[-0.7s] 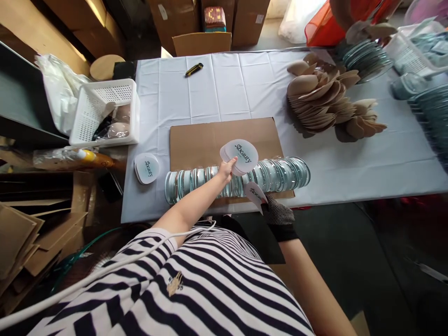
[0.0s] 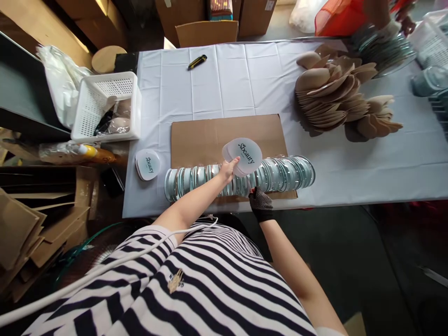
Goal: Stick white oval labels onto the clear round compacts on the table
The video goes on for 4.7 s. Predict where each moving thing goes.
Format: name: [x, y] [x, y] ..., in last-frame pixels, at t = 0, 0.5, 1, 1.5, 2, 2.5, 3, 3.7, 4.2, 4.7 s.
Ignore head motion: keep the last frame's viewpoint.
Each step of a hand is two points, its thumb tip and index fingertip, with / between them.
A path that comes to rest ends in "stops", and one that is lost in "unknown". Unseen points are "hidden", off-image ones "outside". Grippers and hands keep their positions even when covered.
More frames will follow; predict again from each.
stack of white oval labels: [243, 156] [242, 156] [244, 155] [239, 162] [229, 153] [228, 154] [229, 156] [212, 151] [212, 155] [211, 155]
white oval label: hidden hidden hidden [250, 161] [248, 202] [237, 185] hidden hidden hidden hidden
white oval label: hidden hidden hidden hidden hidden hidden hidden [234, 195] [222, 189] hidden
left hand: [240, 157]/[238, 153] [239, 157]/[237, 151] [241, 158]/[239, 151] [243, 164]/[241, 162] [228, 154]/[226, 150] [224, 155]/[224, 152] [226, 156]/[225, 152] [210, 152]/[207, 147] [209, 155]/[207, 150] [208, 155]/[207, 152]
right hand: [250, 191]/[250, 191] [241, 190]/[239, 186] [253, 180]/[252, 183] [256, 172]/[264, 162] [252, 210]/[254, 208] [238, 191]/[240, 192] [236, 185]/[234, 185] [239, 201]/[243, 194] [224, 193]/[227, 192] [218, 189]/[216, 188]

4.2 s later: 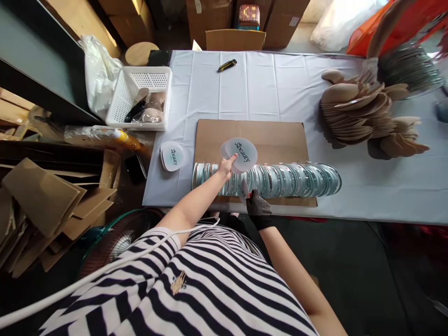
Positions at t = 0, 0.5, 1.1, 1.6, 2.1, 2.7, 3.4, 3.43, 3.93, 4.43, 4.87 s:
stack of white oval labels: [239, 154] [239, 155] [234, 160] [227, 153] [226, 153] [229, 155] [204, 150] [204, 151] [208, 155] stops
white oval label: hidden hidden [246, 160] [232, 185] hidden hidden hidden hidden hidden hidden hidden
white oval label: hidden hidden hidden hidden hidden hidden [229, 201] [227, 203] [218, 186] hidden hidden
left hand: [237, 153]/[235, 149] [237, 154]/[234, 150] [236, 160]/[235, 159] [223, 152]/[221, 149] [221, 153]/[220, 149] [224, 156]/[223, 154] [200, 153]/[198, 150] [200, 153]/[198, 151] [202, 154]/[201, 153] stops
right hand: [248, 193]/[249, 193] [242, 189]/[238, 188] [252, 173]/[252, 166] [233, 197]/[234, 190] [234, 190]/[233, 190] [243, 168]/[248, 159] [236, 207]/[236, 195] [233, 209]/[233, 196] [220, 195]/[220, 187] [219, 186]/[221, 187] [219, 193]/[218, 194]

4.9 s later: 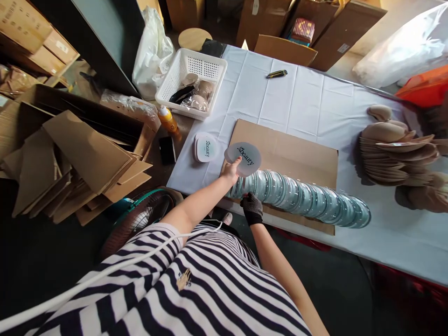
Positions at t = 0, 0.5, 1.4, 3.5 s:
stack of white oval labels: [244, 159] [244, 161] hidden [206, 147]
right hand: [245, 197]/[242, 198] [235, 197]/[236, 199] [261, 216]/[263, 214] [238, 186]/[232, 189]

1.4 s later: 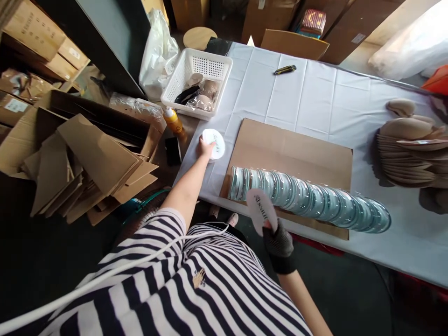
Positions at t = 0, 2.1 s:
right hand: [268, 219]/[270, 216] [244, 187]/[238, 191]

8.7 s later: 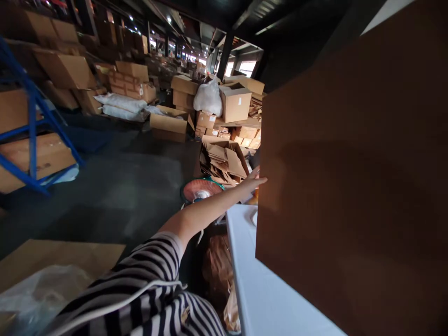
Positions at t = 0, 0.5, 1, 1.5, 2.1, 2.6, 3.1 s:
brown cardboard sheet: hidden [307, 118] [263, 143] [262, 138] [265, 138] [253, 139] hidden
left hand: [269, 178]/[267, 168] [231, 179]/[238, 168] [235, 157]/[244, 159] [219, 142]/[226, 141] [218, 162]/[223, 161] stops

